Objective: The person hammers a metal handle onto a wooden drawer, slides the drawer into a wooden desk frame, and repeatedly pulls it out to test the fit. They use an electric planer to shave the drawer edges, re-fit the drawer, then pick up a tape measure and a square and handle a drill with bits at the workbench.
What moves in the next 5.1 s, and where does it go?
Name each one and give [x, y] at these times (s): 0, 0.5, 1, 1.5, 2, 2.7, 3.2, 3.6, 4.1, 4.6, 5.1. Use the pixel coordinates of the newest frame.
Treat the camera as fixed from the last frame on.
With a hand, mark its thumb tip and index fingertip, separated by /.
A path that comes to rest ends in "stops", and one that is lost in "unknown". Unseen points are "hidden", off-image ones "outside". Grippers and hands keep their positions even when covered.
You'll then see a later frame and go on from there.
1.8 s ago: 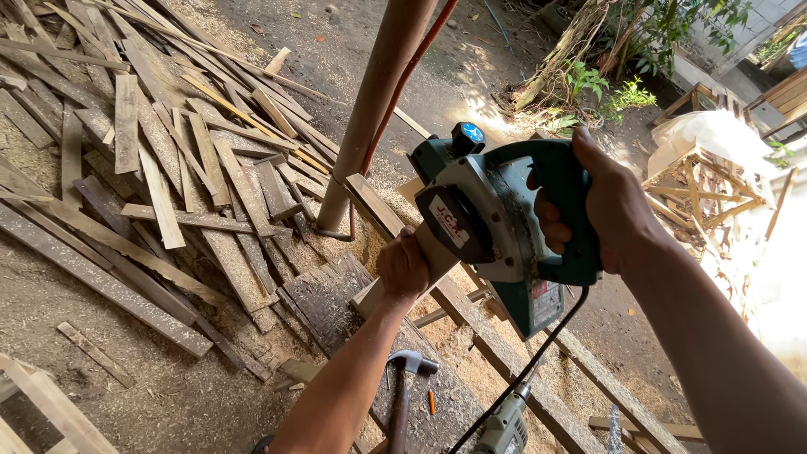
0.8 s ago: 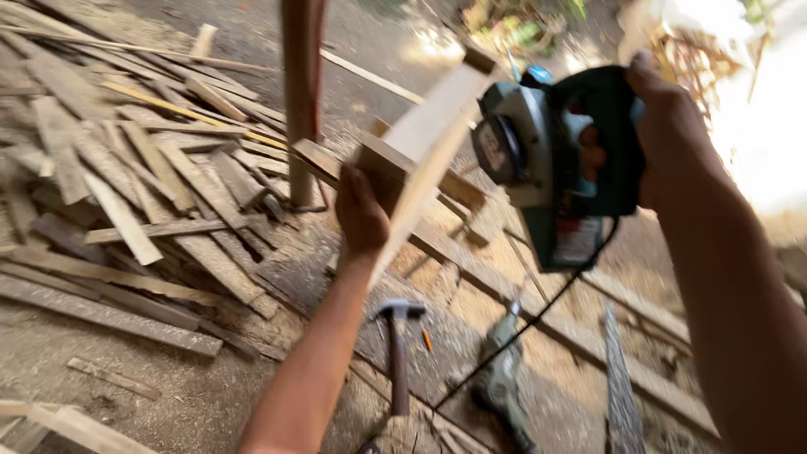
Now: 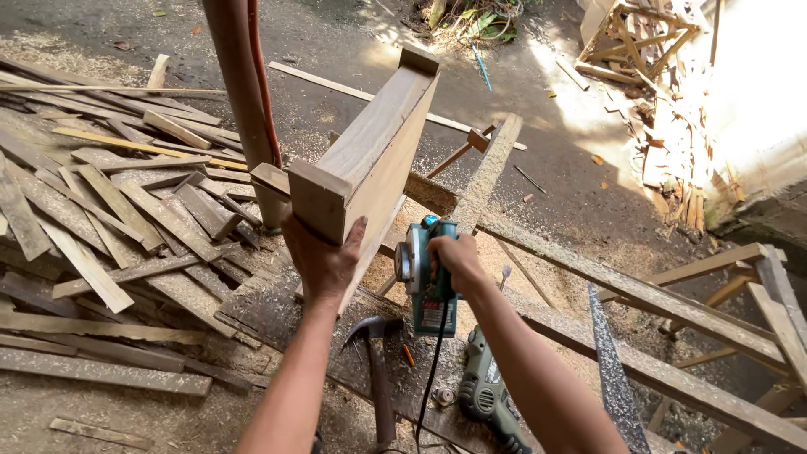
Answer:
teal electric planer: [431, 271] [432, 284] [434, 285] [438, 285] [438, 285] [438, 285] [438, 285] [438, 285] [438, 285] [438, 286] [481, 248]
wooden drawer: [368, 170] [372, 165] [378, 164] [390, 177] [340, 108] [313, 164] [313, 197] [284, 162] [309, 196] [313, 196] [313, 189]
left hand: [365, 221]/[294, 199] [364, 251]/[309, 237] [355, 244]/[315, 209] [331, 218]/[351, 228] [286, 130]/[226, 107] [244, 99]/[219, 24] [248, 157]/[254, 110] [275, 162]/[242, 112] [314, 198]/[278, 147] [351, 199]/[327, 145] [374, 186]/[351, 136]
right hand: [431, 248]/[433, 250] [437, 275]/[437, 272] [441, 266]/[450, 264] [378, 113]/[443, 101] [365, 90]/[362, 9] [298, 135]/[254, 119] [330, 92]/[303, 83] [406, 122]/[421, 86] [426, 112]/[416, 123] [435, 269]/[452, 291] [490, 236]/[486, 240]

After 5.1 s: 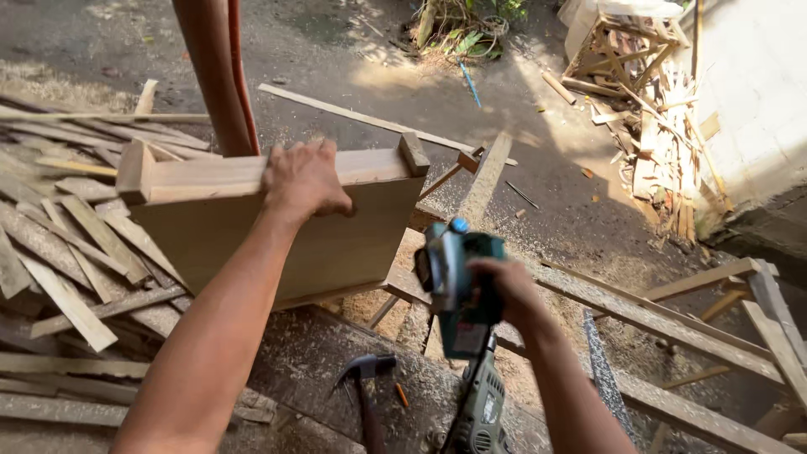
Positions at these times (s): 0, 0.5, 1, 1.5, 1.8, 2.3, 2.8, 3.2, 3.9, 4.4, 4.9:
teal electric planer: [460, 285] [465, 204] [444, 181] [415, 146] [414, 138] [410, 111] [490, 138] [429, 194] [398, 142] [392, 117] [389, 92]
left hand: [349, 215]/[324, 163] [353, 207]/[331, 154] [361, 210]/[335, 159] [364, 210]/[338, 160] [364, 209]/[338, 159] [362, 210]/[336, 157] [357, 206]/[334, 155] [350, 206]/[331, 153] [347, 184]/[333, 155] [347, 208]/[328, 154] [337, 208]/[328, 158]
right hand: [475, 262]/[472, 266] [581, 116]/[535, 164] [524, 93]/[487, 146] [500, 63]/[469, 117] [495, 53]/[465, 107] [483, 33]/[451, 81] [583, 34]/[527, 91] [530, 92]/[490, 147] [500, 51]/[465, 110] [484, 26]/[455, 85] [475, 7]/[437, 59]

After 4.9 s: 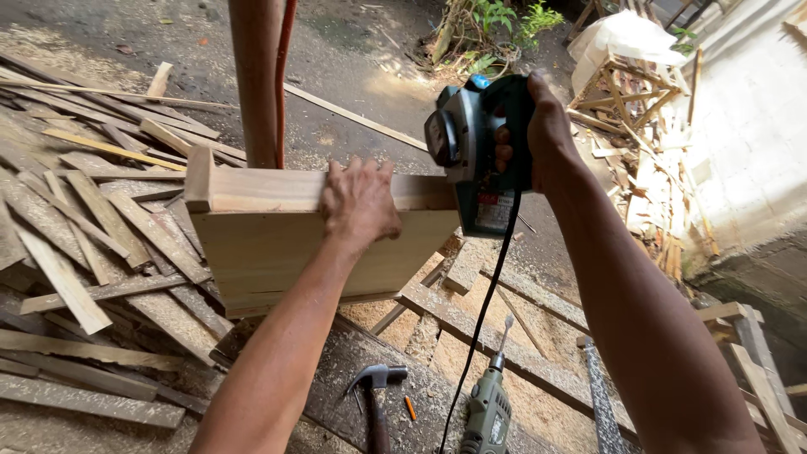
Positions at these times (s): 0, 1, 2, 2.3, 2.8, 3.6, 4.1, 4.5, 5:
teal electric planer: [482, 151] [478, 306] [438, 348] [433, 332] stops
wooden drawer: [322, 233] [316, 234] [330, 236] [304, 242] [258, 293] [271, 445] outside outside outside
left hand: [384, 231]/[381, 183] [393, 235]/[372, 184] [404, 240]/[385, 181] [355, 239]/[348, 193] [264, 307]/[288, 266] outside outside unknown
right hand: [543, 74]/[499, 111] [483, 266]/[486, 273] [443, 340]/[446, 336] [449, 292]/[461, 285] [396, 281]/[376, 288] outside/[442, 430] outside outside outside

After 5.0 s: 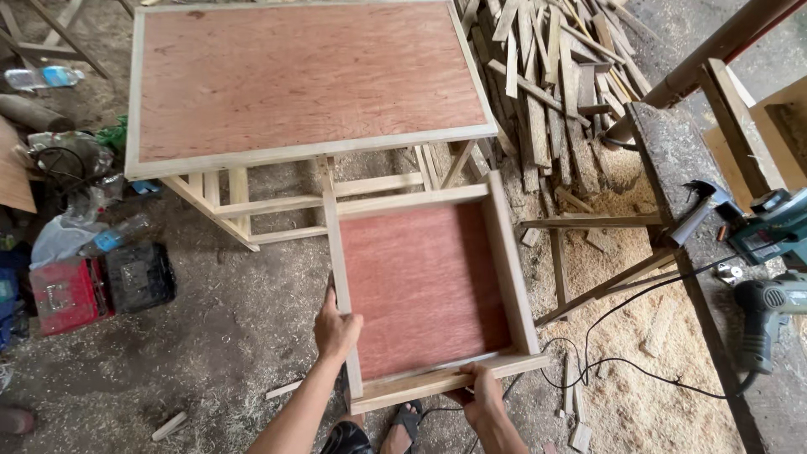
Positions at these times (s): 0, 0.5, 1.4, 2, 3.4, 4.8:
wooden drawer: [426, 290] [423, 258] [405, 208] [401, 184] [401, 136] [409, 129]
left hand: [352, 319]/[329, 280] [362, 281]/[349, 260] [357, 246]/[330, 225] [351, 202]/[305, 193] [337, 163]/[310, 140] [333, 159]/[311, 141]
right hand: [468, 367]/[463, 368] [469, 306]/[465, 315] [439, 243]/[430, 252] [417, 201]/[409, 203] [423, 144]/[409, 146] [424, 140]/[413, 138]

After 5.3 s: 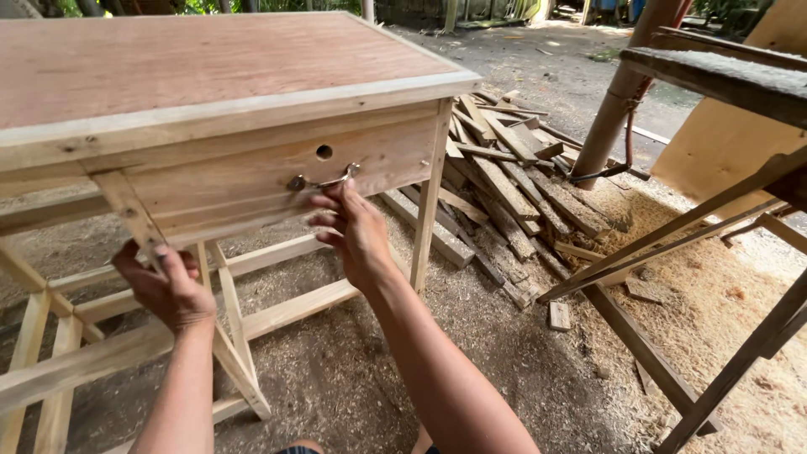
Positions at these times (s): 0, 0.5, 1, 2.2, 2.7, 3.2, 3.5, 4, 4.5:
wooden drawer: [288, 180] [290, 178] [295, 175] [296, 184] [313, 201] [300, 187] [300, 187] [303, 184] [302, 181]
left hand: [164, 248]/[141, 240] [135, 263]/[137, 239] [200, 241]/[142, 237] [138, 271]/[141, 243] [148, 269]/[150, 243] [171, 255]/[149, 241] [166, 255]/[148, 243] [150, 266]/[152, 243] [191, 248]/[136, 243]
right hand: [349, 186]/[324, 199] [339, 180]/[320, 195] [342, 182]/[325, 202] [347, 182]/[330, 199] [365, 199]/[342, 216] [353, 185]/[335, 208] [364, 185]/[338, 204] [361, 180]/[342, 203] [342, 261]/[327, 285]

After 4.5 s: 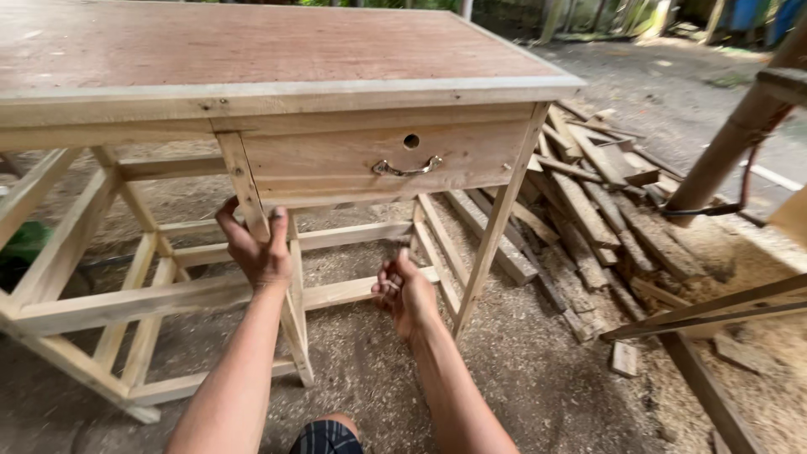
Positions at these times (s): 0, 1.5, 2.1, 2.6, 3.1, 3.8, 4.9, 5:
left hand: [279, 206]/[235, 195] [280, 203]/[234, 198] [291, 203]/[245, 205] [290, 241]/[238, 231] [365, 376]/[388, 387] unknown
right hand: [407, 246]/[389, 267] [404, 224]/[413, 194] [342, 202]/[375, 171] [356, 259]/[345, 249] [507, 294]/[463, 300] unknown

